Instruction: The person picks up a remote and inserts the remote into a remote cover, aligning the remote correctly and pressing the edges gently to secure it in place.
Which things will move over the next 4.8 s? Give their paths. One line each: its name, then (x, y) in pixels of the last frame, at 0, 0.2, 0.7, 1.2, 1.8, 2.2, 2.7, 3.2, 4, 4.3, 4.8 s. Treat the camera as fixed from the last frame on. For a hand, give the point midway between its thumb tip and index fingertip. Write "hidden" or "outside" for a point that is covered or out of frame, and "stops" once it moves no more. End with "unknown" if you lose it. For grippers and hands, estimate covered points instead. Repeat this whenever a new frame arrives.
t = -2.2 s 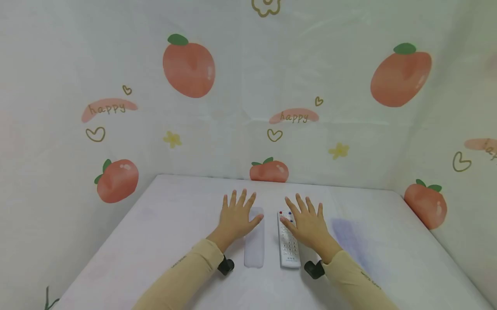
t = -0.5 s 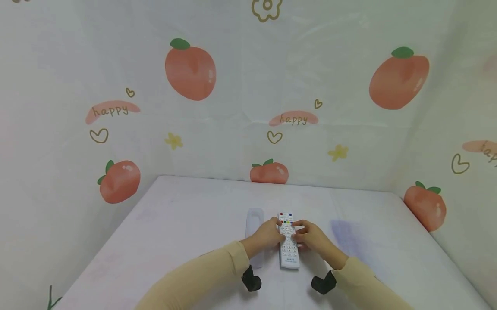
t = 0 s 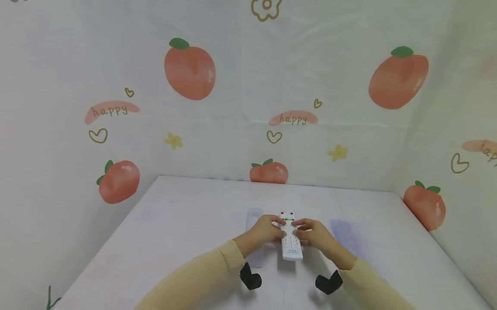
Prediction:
white remote control: (290, 237) (288, 230) (283, 223) (280, 212) (278, 219) (277, 220) (277, 219) (275, 216) (267, 200) (266, 202) (263, 205)
translucent remote cover: (253, 223) (253, 223) (253, 223) (253, 223) (253, 223) (253, 223) (253, 223) (249, 232) stops
left hand: (285, 232) (282, 224) (276, 218) (275, 218) (271, 210) (265, 208) (247, 220) stops
right hand: (291, 232) (291, 226) (286, 223) (283, 212) (282, 210) (283, 209) (283, 210) (280, 207) (274, 192) (271, 195) (268, 197)

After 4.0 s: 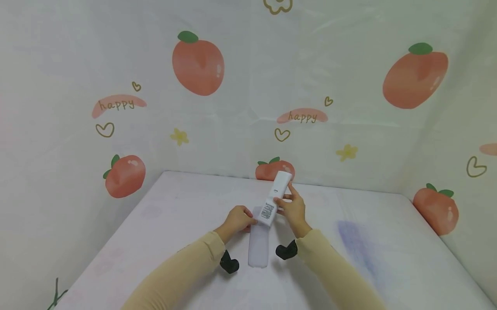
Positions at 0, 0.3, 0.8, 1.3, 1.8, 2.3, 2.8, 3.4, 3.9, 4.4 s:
white remote control: (274, 199) (273, 202) (269, 204) (268, 206) (266, 205) (272, 196) (274, 194) (272, 184) stops
translucent remote cover: (259, 238) (260, 237) (260, 238) (260, 238) (260, 239) (262, 239) (266, 240) (273, 231) stops
left hand: (251, 223) (252, 223) (253, 222) (253, 222) (254, 221) (261, 210) (266, 209) (265, 201) stops
right hand: (281, 192) (278, 194) (274, 196) (272, 200) (271, 199) (277, 191) (279, 188) (280, 207) (279, 213) (277, 215)

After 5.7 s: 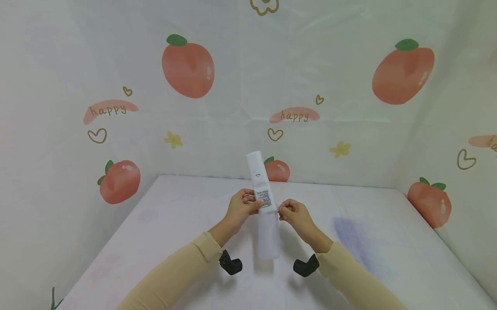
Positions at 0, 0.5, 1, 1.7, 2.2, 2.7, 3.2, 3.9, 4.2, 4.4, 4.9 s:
white remote control: (261, 183) (264, 185) (271, 187) (274, 189) (277, 191) (279, 196) (279, 198) (272, 192) stops
translucent remote cover: (268, 229) (270, 228) (267, 233) (270, 233) (272, 234) (275, 240) (269, 239) stops
left hand: (258, 199) (260, 202) (263, 204) (265, 207) (264, 207) (265, 212) (265, 205) stops
right hand: (278, 211) (278, 210) (274, 197) (273, 197) (275, 196) (275, 199) (275, 200) (276, 199) (277, 211) stops

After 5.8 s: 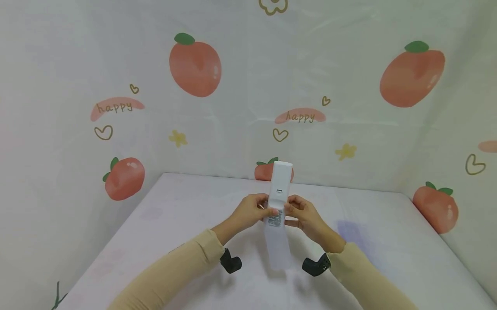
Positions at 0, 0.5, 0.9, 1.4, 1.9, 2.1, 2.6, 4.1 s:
right hand: (282, 205) (282, 202) (279, 200) (276, 204) (273, 210) (272, 210) (273, 212) (285, 208)

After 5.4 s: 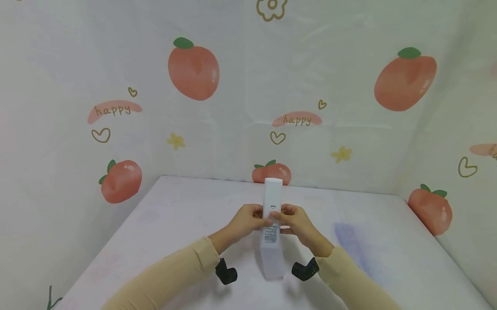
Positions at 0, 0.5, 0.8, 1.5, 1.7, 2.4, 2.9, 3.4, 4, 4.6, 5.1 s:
right hand: (270, 215) (272, 211) (271, 215) (270, 217) (272, 214) (279, 217) (280, 219) (284, 212) (281, 213) (276, 211) (274, 215)

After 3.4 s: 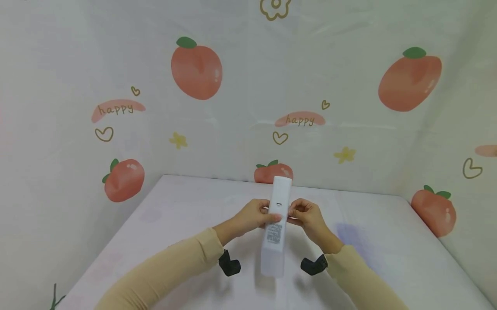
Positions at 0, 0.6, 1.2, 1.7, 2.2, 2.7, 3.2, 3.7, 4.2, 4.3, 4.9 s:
right hand: (287, 212) (284, 214) (278, 211) (276, 215) (278, 217) (280, 214) (284, 224) (289, 214) (283, 212) (280, 212) (276, 214)

